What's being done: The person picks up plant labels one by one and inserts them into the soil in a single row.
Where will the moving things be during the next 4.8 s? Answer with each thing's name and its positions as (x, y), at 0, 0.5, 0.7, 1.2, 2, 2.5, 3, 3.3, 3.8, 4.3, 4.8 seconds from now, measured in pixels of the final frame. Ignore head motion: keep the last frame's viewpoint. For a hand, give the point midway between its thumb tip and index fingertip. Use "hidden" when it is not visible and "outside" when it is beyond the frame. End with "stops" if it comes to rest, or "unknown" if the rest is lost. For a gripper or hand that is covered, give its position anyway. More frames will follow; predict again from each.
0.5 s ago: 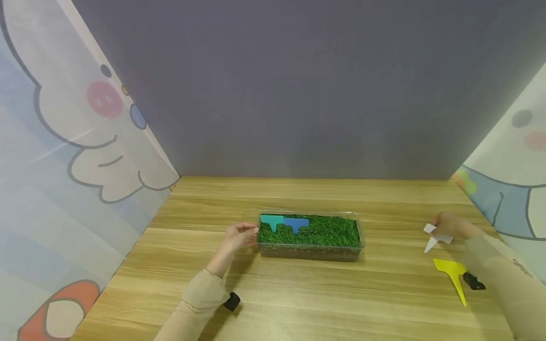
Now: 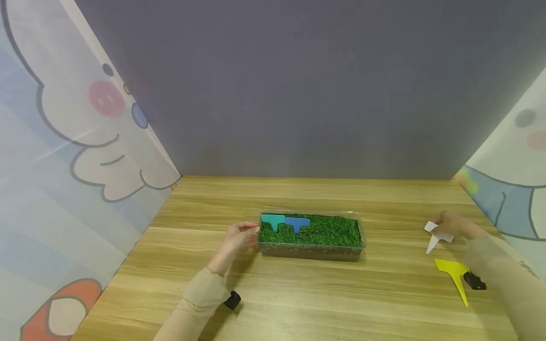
white T-shaped plant label: (437, 235) (437, 231) (433, 231) (428, 224) (404, 208) (391, 204) (376, 199) (367, 199) (352, 204) (334, 210) (326, 214)
right hand: (443, 236) (444, 226) (441, 225) (435, 216) (411, 200) (397, 196) (383, 192) (373, 193) (355, 199) (338, 206) (327, 211)

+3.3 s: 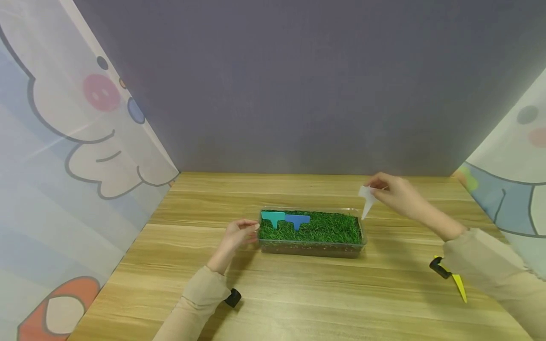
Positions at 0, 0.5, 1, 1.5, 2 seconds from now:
white T-shaped plant label: (369, 197) (354, 202) (336, 208) (327, 212) hidden
right hand: (374, 190) (357, 196) (339, 203) (328, 208) unknown

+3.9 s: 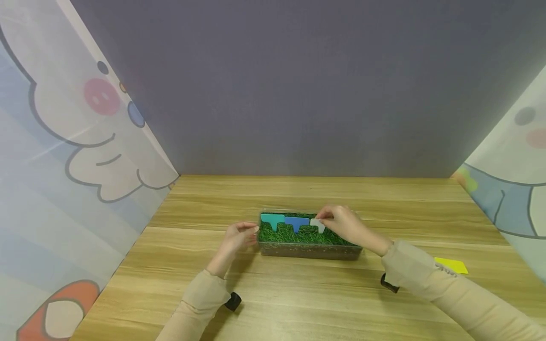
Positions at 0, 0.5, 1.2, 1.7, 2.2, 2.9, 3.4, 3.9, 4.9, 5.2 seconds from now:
right hand: (320, 225) (319, 225) (329, 219) (350, 219) (372, 225) (401, 235) (420, 244) (438, 255) (450, 273) (452, 277)

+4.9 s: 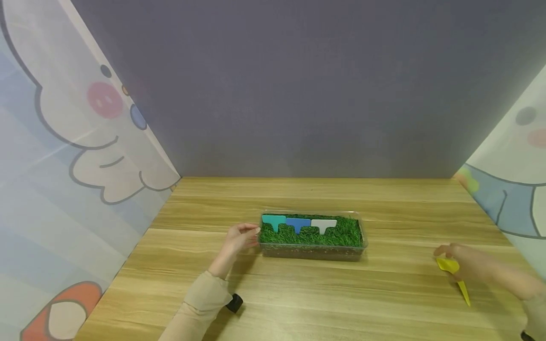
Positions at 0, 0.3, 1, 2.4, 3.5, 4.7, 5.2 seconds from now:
yellow T-shaped plant label: (454, 271) (453, 270) (454, 271) (452, 270) (453, 265) (424, 230) (411, 221)
right hand: (453, 274) (454, 278) (456, 276) (461, 276) (460, 259) (432, 223) (420, 215)

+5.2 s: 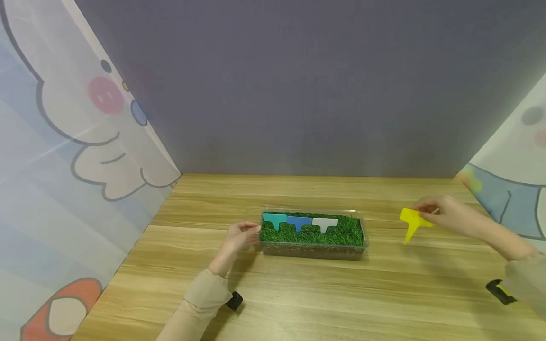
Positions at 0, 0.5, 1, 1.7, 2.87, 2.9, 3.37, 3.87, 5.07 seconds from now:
yellow T-shaped plant label: (415, 222) (404, 215) (390, 210) (370, 211) (354, 218) (354, 218) (352, 221) (350, 224) hidden
right hand: (423, 215) (411, 208) (398, 203) (377, 206) (360, 214) (360, 214) (357, 218) (355, 222) unknown

